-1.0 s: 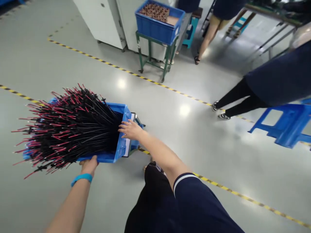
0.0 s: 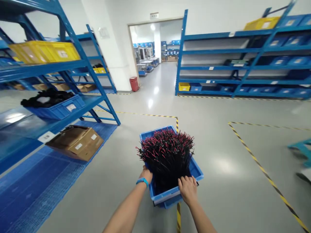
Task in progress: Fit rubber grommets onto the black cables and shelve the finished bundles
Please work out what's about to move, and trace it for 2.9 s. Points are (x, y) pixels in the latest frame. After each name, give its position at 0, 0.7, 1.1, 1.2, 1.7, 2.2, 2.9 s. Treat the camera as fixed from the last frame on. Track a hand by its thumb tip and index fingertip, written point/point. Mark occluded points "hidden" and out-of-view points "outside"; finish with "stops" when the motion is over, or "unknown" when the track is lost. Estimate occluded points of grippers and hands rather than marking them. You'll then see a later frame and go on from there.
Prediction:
blue bin of black cables with red tips: (169, 163) (149, 105) (139, 94) (136, 92) (123, 86) (110, 84) (91, 83)
small green wheeled cart: (170, 201) (151, 114) (141, 100) (139, 97) (127, 90) (114, 86) (95, 84)
left hand: (153, 166)/(150, 164) (142, 110)/(140, 111) (133, 98)/(132, 99) (131, 96)/(130, 97) (120, 90)/(119, 91) (108, 87)/(107, 88) (89, 85)/(89, 86)
right hand: (180, 177)/(179, 181) (154, 108)/(155, 110) (142, 95)/(144, 98) (140, 93)/(141, 95) (127, 86)/(128, 88) (114, 83)/(115, 84) (95, 81)/(96, 82)

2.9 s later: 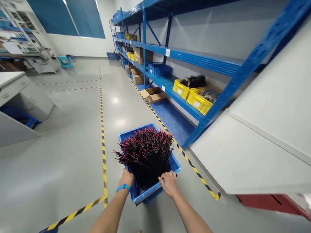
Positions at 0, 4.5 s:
blue bin of black cables with red tips: (147, 162) (164, 75)
left hand: (133, 171)/(130, 171) (159, 71)/(158, 73)
right hand: (162, 174)/(162, 179) (165, 79)/(167, 79)

